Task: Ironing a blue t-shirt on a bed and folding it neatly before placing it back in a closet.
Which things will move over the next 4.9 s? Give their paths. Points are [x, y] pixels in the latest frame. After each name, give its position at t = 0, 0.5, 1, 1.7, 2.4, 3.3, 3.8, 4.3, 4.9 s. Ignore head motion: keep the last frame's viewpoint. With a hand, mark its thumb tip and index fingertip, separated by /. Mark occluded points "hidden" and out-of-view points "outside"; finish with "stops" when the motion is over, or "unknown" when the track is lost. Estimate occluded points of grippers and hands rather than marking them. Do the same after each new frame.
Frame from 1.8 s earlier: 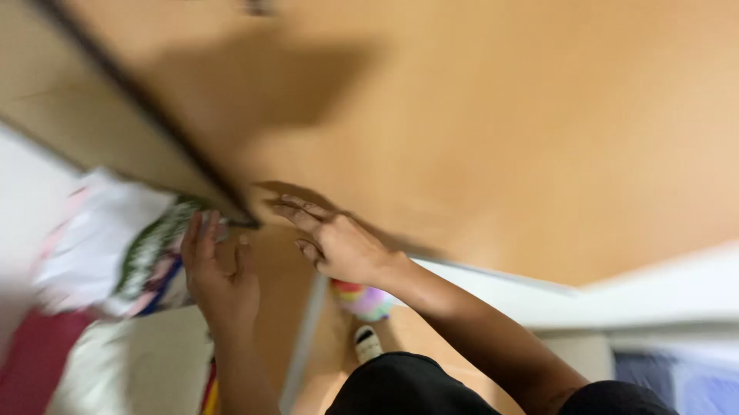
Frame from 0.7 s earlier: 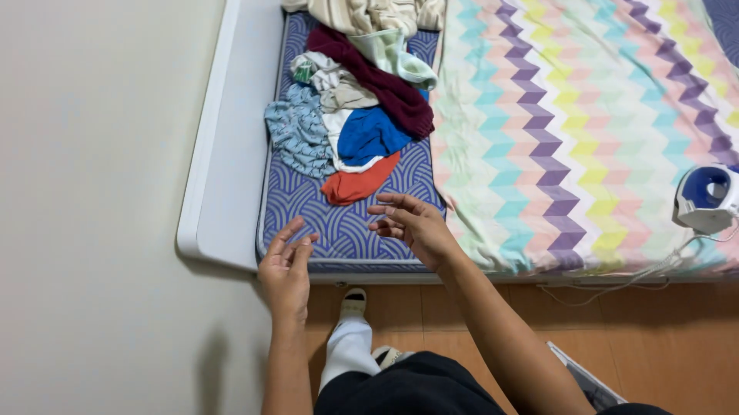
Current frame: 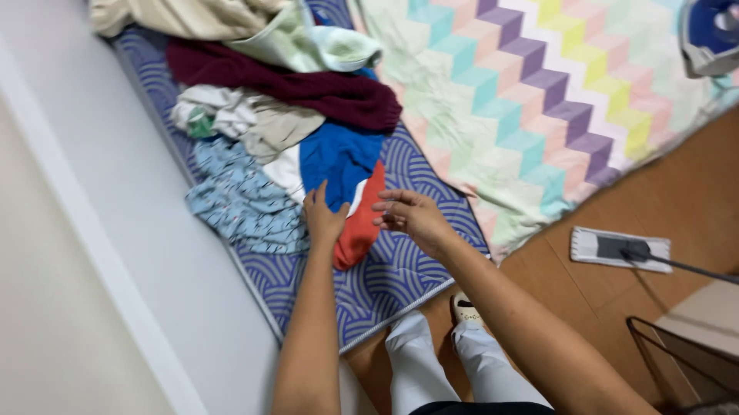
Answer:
blue t-shirt with white print: [338, 161] [367, 155] [396, 177] [598, 141] [647, 82] [580, 137] [554, 67] outside outside
left hand: [347, 205]/[323, 180] [364, 195]/[359, 181] [455, 234]/[441, 223] [680, 103]/[666, 94] [558, 60]/[511, 81] outside [505, 19]/[504, 8] outside [477, 59]/[450, 77]
right hand: [390, 206]/[382, 196] [412, 215]/[413, 186] [458, 196]/[452, 195] [703, 60]/[696, 56] outside [598, 93]/[604, 96] outside outside outside

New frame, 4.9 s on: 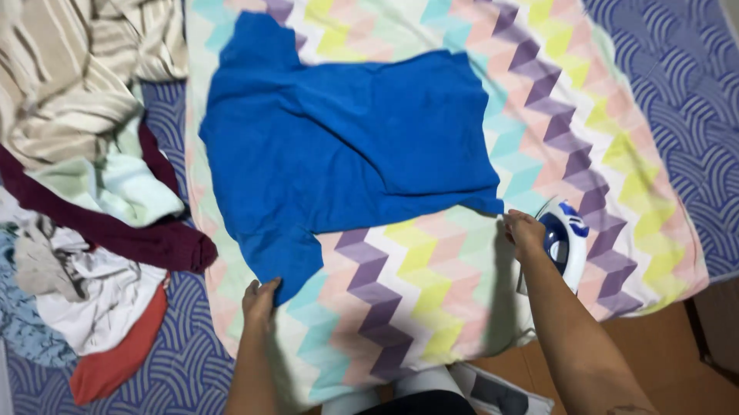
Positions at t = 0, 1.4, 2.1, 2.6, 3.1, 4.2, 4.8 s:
blue t-shirt with white print: [346, 144] [346, 174] [356, 159] [359, 168] [361, 176] [322, 149] hidden
left hand: [276, 283]/[258, 283] [307, 259]/[314, 261] [260, 285]/[274, 298] [264, 324]/[256, 321] [306, 327]/[299, 327] [207, 162]/[215, 164] unknown
right hand: [511, 217]/[508, 214] [495, 230]/[496, 233] [493, 236]/[500, 239] [520, 225]/[520, 230] [345, 294]/[354, 285] [409, 208]/[414, 203] unknown

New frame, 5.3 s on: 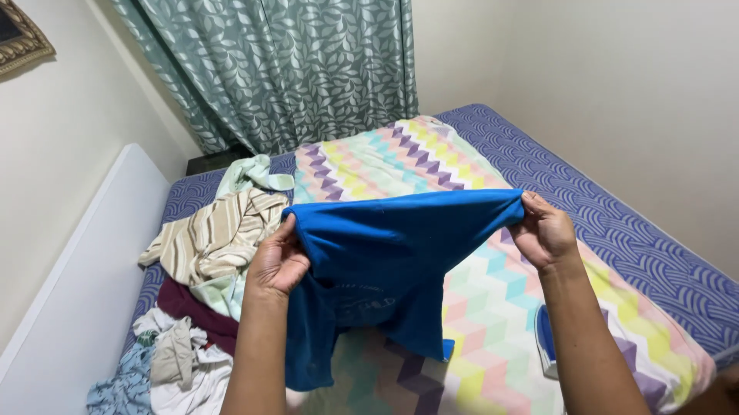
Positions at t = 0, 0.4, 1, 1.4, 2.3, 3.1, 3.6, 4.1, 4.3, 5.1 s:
blue t-shirt with white print: [375, 271] [384, 291] [381, 263] [395, 254] [421, 256] [370, 292] [374, 299] [380, 300] [381, 296] [383, 303]
left hand: [289, 216]/[295, 214] [304, 247]/[312, 245] [305, 220]/[304, 210] [287, 161]/[287, 164] [324, 206]/[315, 199] [315, 332]/[290, 328] [275, 358]/[269, 361] [288, 384]/[287, 387] [278, 378]/[279, 378] [314, 345]/[312, 346]
right hand: [529, 192]/[521, 194] [494, 216]/[479, 210] [515, 195]/[517, 174] [563, 122]/[572, 106] [546, 113]/[555, 89] [444, 315]/[454, 313] [457, 346]/[448, 347] [469, 356]/[460, 359] [485, 327]/[482, 334] [465, 356]/[474, 365]

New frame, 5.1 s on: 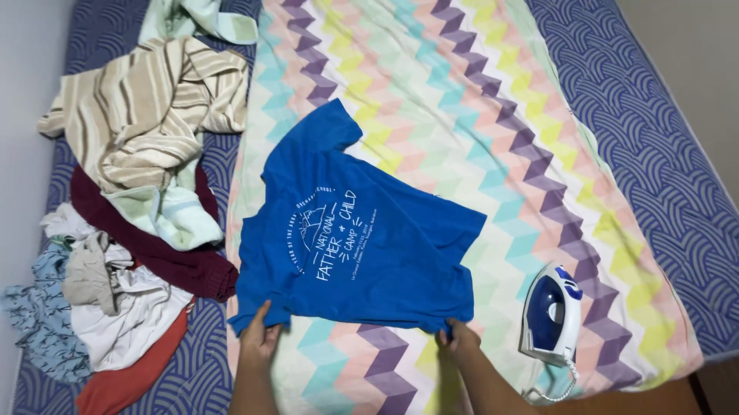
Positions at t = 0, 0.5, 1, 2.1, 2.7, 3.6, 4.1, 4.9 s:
blue t-shirt with white print: [358, 242] [344, 99] [346, 82] [376, 265] [360, 265] [404, 236] [398, 217] [411, 205]
left hand: [269, 298]/[267, 294] [131, 93]/[105, 76] [175, 213]/[161, 194] [252, 300]/[251, 281] [270, 296]/[256, 288] [374, 342]/[354, 318] [362, 335]/[372, 302] [494, 258]/[478, 229]
right hand: [448, 300]/[454, 306] outside [549, 112]/[559, 96] outside outside [433, 335]/[430, 331] [530, 253]/[526, 253] [623, 238]/[625, 219]

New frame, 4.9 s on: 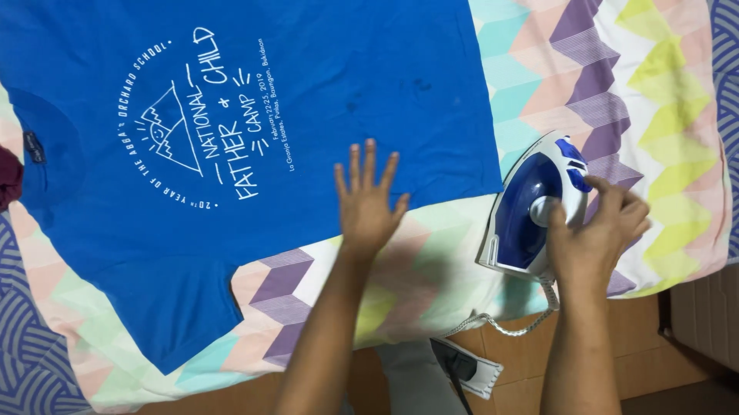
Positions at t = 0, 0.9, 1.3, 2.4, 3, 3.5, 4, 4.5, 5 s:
blue t-shirt with white print: [260, 115] [260, 115] [241, 156] [265, 145] [289, 126] [270, 130] stops
white and blue iron: [535, 209] [251, 252] [163, 343] [146, 337] [269, 298] [192, 254] [120, 277] [221, 229] [299, 179]
left hand: [408, 195]/[394, 153] [168, 275]/[105, 285] [192, 338]/[169, 336] [219, 373]/[211, 353] [208, 365]/[206, 352] [198, 374]/[197, 369] [73, 268]/[36, 255] [92, 251]/[63, 252] [90, 240]/[62, 249]
right hand: [577, 201]/[595, 182] [248, 300]/[264, 227] [166, 363]/[162, 305] [167, 344]/[140, 290] [281, 291]/[293, 248] [198, 233]/[205, 193] [134, 262]/[143, 212] [243, 209]/[259, 174] [314, 148]/[330, 127]

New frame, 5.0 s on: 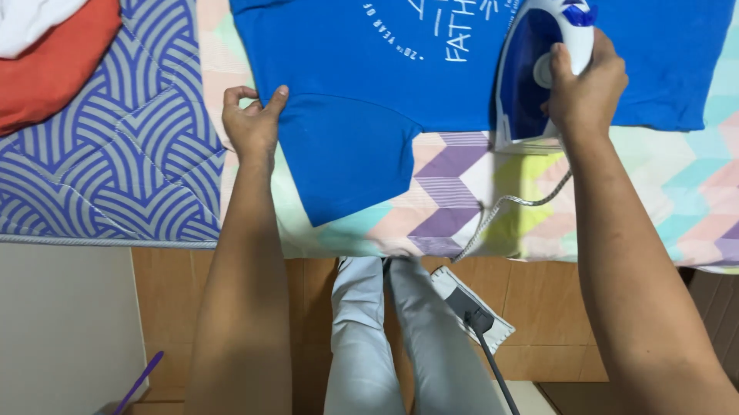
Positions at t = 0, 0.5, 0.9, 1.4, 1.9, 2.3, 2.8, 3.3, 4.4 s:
blue t-shirt with white print: [479, 40] [479, 40] [479, 40] [479, 40] [479, 40] outside outside outside outside
white and blue iron: [543, 69] [610, 82] [671, 122] [563, 104] outside outside outside outside outside
left hand: [285, 90]/[256, 92] [298, 126]/[285, 131] [283, 152]/[255, 137] [397, 148]/[420, 105] [438, 132]/[437, 89] [588, 114]/[589, 104] [575, 118]/[566, 119] [446, 67]/[441, 58] [493, 7]/outside
right hand: [556, 45]/[576, 29] [617, 60]/[647, 44] [667, 109]/[700, 95] [546, 118]/[581, 84] outside [703, 116]/[738, 106] [710, 118]/[717, 116] [700, 92]/[704, 100] outside

